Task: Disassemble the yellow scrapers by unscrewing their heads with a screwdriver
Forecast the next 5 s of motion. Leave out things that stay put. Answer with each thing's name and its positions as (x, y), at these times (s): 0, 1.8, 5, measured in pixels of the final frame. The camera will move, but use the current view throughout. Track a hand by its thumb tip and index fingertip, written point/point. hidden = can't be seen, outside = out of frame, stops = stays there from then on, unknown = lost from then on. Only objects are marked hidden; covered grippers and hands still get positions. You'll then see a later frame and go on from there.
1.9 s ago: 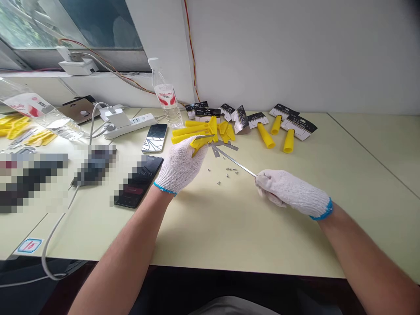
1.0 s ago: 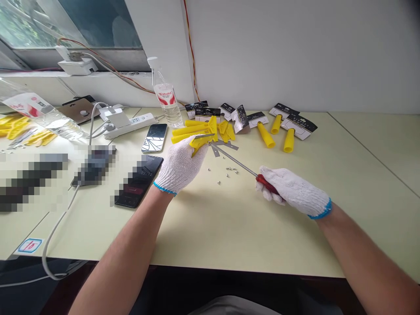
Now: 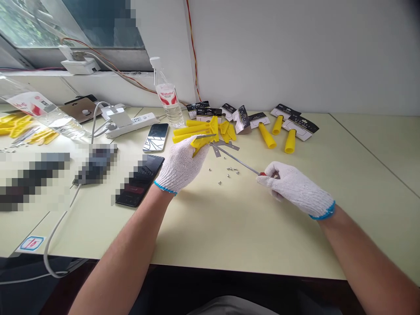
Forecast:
right hand: (253, 175)/(268, 185) (258, 173)/(257, 190) (253, 176)/(263, 191)

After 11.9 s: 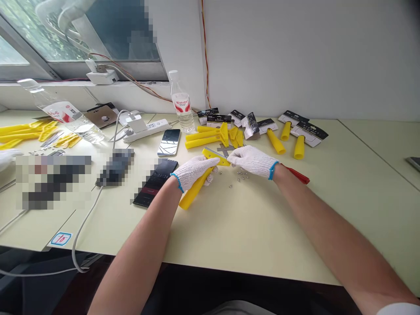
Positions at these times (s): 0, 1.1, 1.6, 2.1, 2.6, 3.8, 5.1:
yellow scraper: (202, 178) (200, 175) (200, 174) (200, 177) (200, 176) (195, 168) (212, 145)
metal scraper blade: (217, 152) (216, 149) (213, 146) (221, 145) (227, 144) (231, 156) (231, 156)
left hand: (226, 163)/(217, 172) (221, 159)/(216, 170) (225, 158)/(217, 167) (224, 160)/(219, 174) (224, 161)/(219, 176) (211, 144)/(207, 153) (216, 148)/(214, 142)

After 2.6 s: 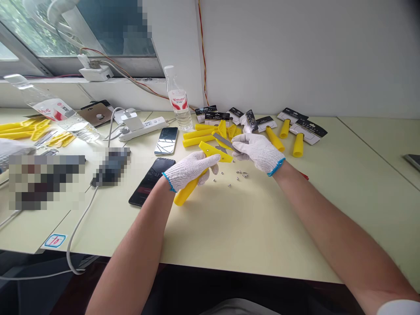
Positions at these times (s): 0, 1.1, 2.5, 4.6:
yellow scraper: (198, 175) (193, 166) (210, 143) hidden
metal scraper blade: (226, 142) (230, 154) (230, 154) hidden
yellow scraper: (273, 137) (273, 137) hidden (254, 157)
black and white cardboard sleeve: (265, 123) (265, 123) (265, 123) (243, 138)
left hand: (222, 160)/(217, 174) (209, 142)/(205, 151) (215, 147)/(212, 140) (226, 132)/(225, 142)

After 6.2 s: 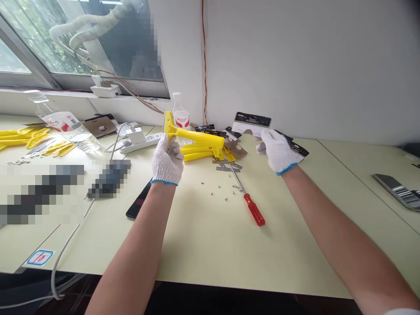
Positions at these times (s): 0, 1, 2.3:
red-handled screwdriver: (245, 195) (266, 183) (245, 168)
yellow scraper: (195, 137) (205, 144) (238, 175)
black and white cardboard sleeve: (251, 124) (230, 134) (230, 134)
left hand: (166, 130)/(172, 137) (182, 134)/(184, 140) (245, 164)/(242, 173)
right hand: (259, 126)/(256, 137) (270, 189)/(269, 189) (227, 186)/(236, 186)

